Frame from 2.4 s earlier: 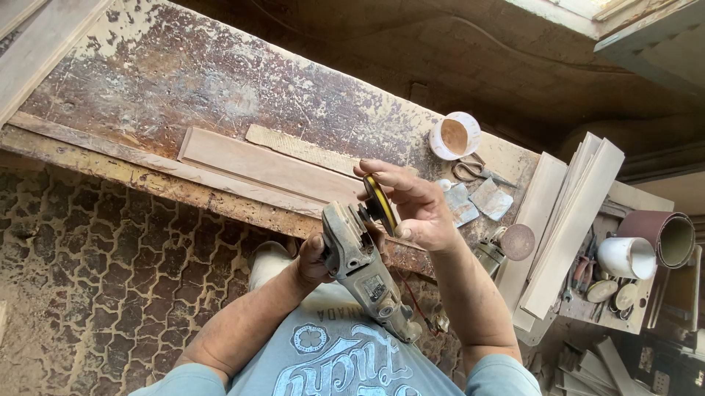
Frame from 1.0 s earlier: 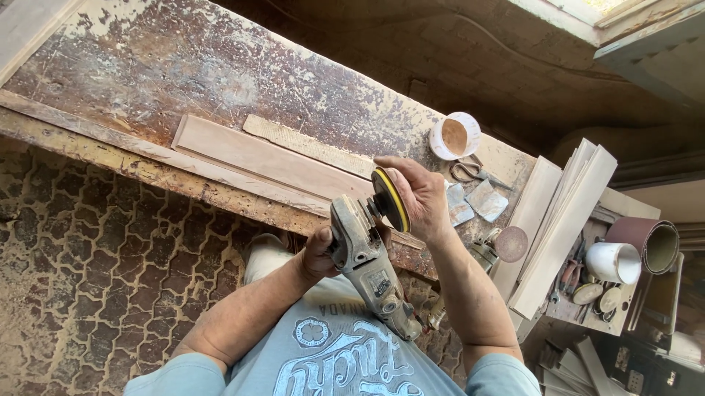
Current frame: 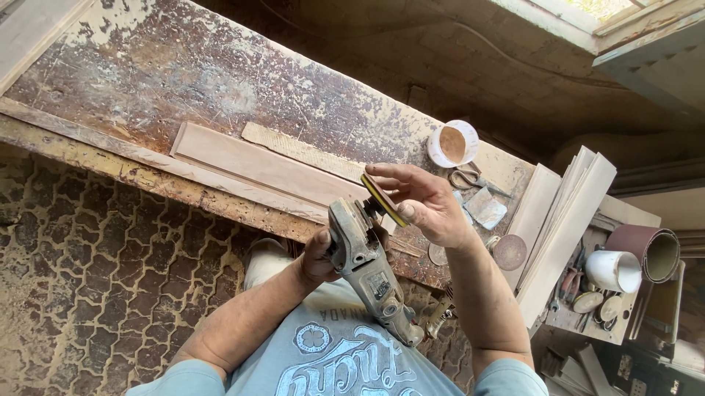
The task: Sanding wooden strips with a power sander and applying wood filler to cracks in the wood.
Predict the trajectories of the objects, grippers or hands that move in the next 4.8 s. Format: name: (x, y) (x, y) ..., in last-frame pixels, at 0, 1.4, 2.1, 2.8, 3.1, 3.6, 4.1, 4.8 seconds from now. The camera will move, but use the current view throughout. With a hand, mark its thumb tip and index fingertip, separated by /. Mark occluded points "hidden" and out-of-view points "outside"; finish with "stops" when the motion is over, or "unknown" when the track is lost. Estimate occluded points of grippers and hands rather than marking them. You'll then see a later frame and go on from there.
angle grinder sander with yellow-rimmed pad: (369, 267) (359, 258) (362, 259) (359, 261) (360, 261) (371, 261) (317, 217) (207, 214)
left hand: (324, 238)/(372, 223) (321, 229)/(360, 219) (323, 230)/(362, 220) (313, 235)/(365, 218) (318, 234)/(364, 216) (328, 231)/(377, 219) (313, 223)/(327, 196) (238, 204)/(205, 212)
right hand: (400, 208)/(373, 168) (387, 176)/(363, 164) (380, 169)/(366, 147) (383, 185)/(363, 168) (376, 178)/(364, 159) (426, 171)/(411, 125) (346, 300)/(352, 271) (267, 268)/(269, 240)

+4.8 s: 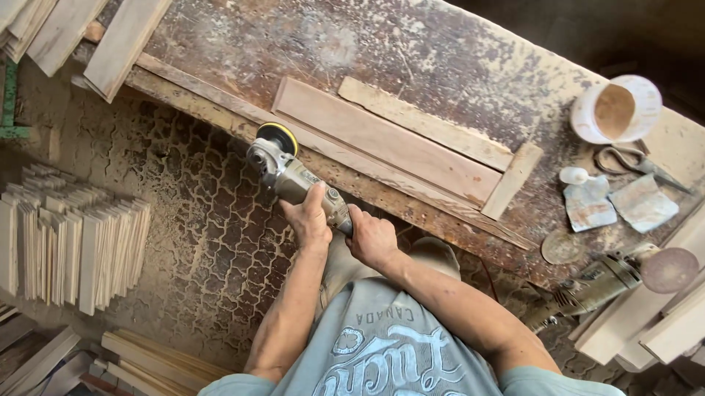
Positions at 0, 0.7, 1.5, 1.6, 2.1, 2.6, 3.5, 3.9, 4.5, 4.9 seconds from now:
angle grinder sander with yellow-rimmed pad: (297, 183) (304, 143) (466, 212) (450, 202) (285, 129) (453, 216) (310, 152) (327, 162) (356, 170) (195, 160)
left hand: (325, 179)/(295, 180) (319, 166)/(290, 138) (454, 242)/(443, 206) (441, 232)/(430, 197) (308, 151)/(281, 130) (437, 243)/(432, 216) (318, 182)/(297, 157) (334, 193)/(312, 165) (348, 204)/(336, 178) (213, 183)/(197, 168)
right hand: (349, 239)/(353, 212) (442, 228)/(468, 198) (488, 234)/(502, 220) (491, 222)/(503, 213) (492, 191)/(509, 203) (493, 181)/(511, 197) (500, 181)/(514, 198) (502, 179)/(517, 196) (483, 175)/(501, 166) (333, 136)/(334, 103)

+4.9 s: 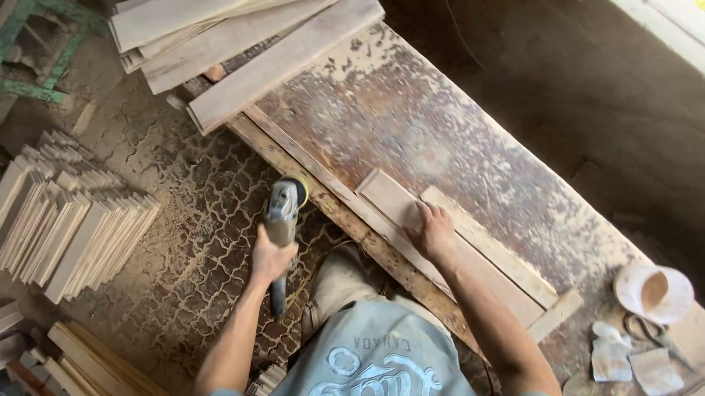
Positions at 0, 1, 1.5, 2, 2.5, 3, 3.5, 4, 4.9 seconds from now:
angle grinder sander with yellow-rimmed pad: (282, 222) (235, 261) (267, 286) (301, 312) (337, 339) (330, 352) (346, 268) (395, 241) (391, 236)
pinkish wooden strip: (449, 249) (306, 61) (288, 78) (267, 96) (243, 118) stops
long pale wooden strip: outside outside outside outside outside (452, 258) (447, 246) stops
left hand: (295, 250)/(278, 227) (244, 272)/(233, 272) unknown
right hand: (408, 232)/(419, 205) (345, 67)/(338, 67) (501, 292)/(514, 277) outside outside (493, 325)/(513, 294) (490, 308)/(494, 284) (510, 339)/(520, 329) (525, 312)/(540, 309)

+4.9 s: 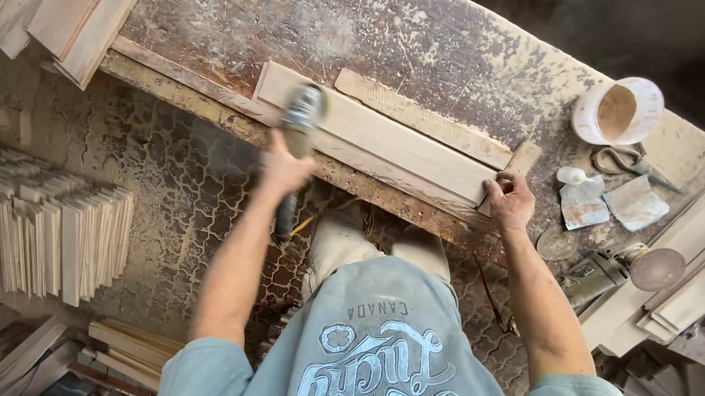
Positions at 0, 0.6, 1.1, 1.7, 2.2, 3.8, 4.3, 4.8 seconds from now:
angle grinder sander with yellow-rimmed pad: (298, 132) (456, 208) (261, 135) (449, 215) (252, 114) hidden hidden hidden
long pale wooden strip: (377, 139) (377, 139) (377, 139) (377, 139) (364, 134) outside stops
short pale wooden strip with a knot: (681, 306) (681, 306) (681, 306) (681, 306) (681, 306) (681, 306) (681, 306) outside
left hand: (315, 164)/(283, 129) (427, 232)/(426, 204) (277, 163)/(255, 141) (426, 243)/(421, 215) (266, 144)/(246, 120) unknown
right hand: (486, 181)/(501, 172) (493, 175)/(502, 173) (487, 174)/(499, 171) (498, 171)/(501, 170) (386, 148)/(389, 127) (177, 82)/(182, 77) outside (668, 292)/outside

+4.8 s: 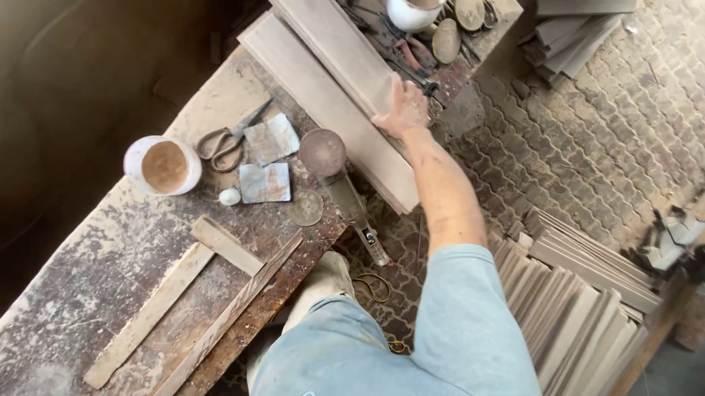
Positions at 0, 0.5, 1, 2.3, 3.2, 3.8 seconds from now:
short pale wooden strip with a knot: (344, 49) (204, 162) (161, 352) (175, 335) stops
left hand: (251, 365)/(229, 375) outside outside outside (208, 390)/(179, 392) (254, 359)/(230, 352)
right hand: (379, 115)/(400, 74) (310, 216)/(290, 170) (227, 314)/(188, 315) (235, 290)/(212, 284) (218, 274)/(205, 262) (210, 267)/(207, 261)

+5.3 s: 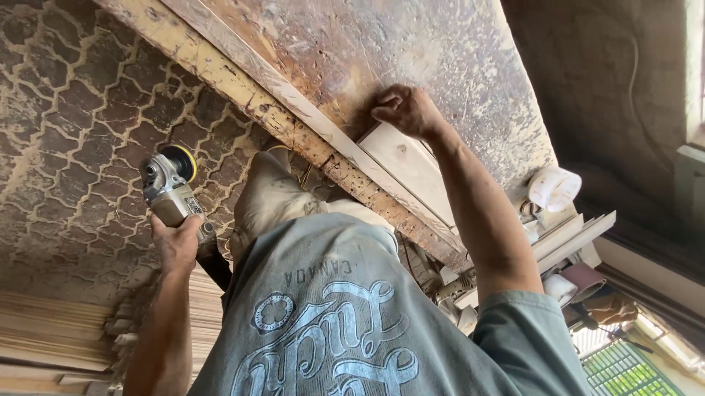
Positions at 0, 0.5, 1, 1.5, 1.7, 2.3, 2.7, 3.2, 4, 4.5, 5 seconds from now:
angle grinder sander with yellow-rimmed pad: (176, 204) (45, 179) (183, 138) (292, 54) (303, 64) (286, 118) stops
small white glue bottle: (509, 218) (509, 218) (509, 218) (509, 218) (509, 218) (450, 230) (408, 218) (378, 206) (377, 155) (378, 158) (382, 154)
left hand: (196, 217)/(173, 208) (38, 185)/outside (149, 177)/(188, 91) (287, 81)/(255, 31) (286, 89)/(269, 45) (472, 244)/(474, 239) (441, 234)/(439, 224) (410, 222)/(403, 216) (404, 179)/(393, 177) (403, 181)/(392, 184) (403, 178)/(394, 186)
right hand: (377, 112)/(378, 102) (173, 232)/(181, 197) (267, 259)/(255, 238) (446, 235)/(452, 223) (485, 241)/(492, 238) (473, 248)/(475, 233) (560, 197)/(559, 193) (558, 194)/(556, 196) (479, 196)/(479, 195) (456, 196)/(455, 195) (425, 180)/(427, 179)

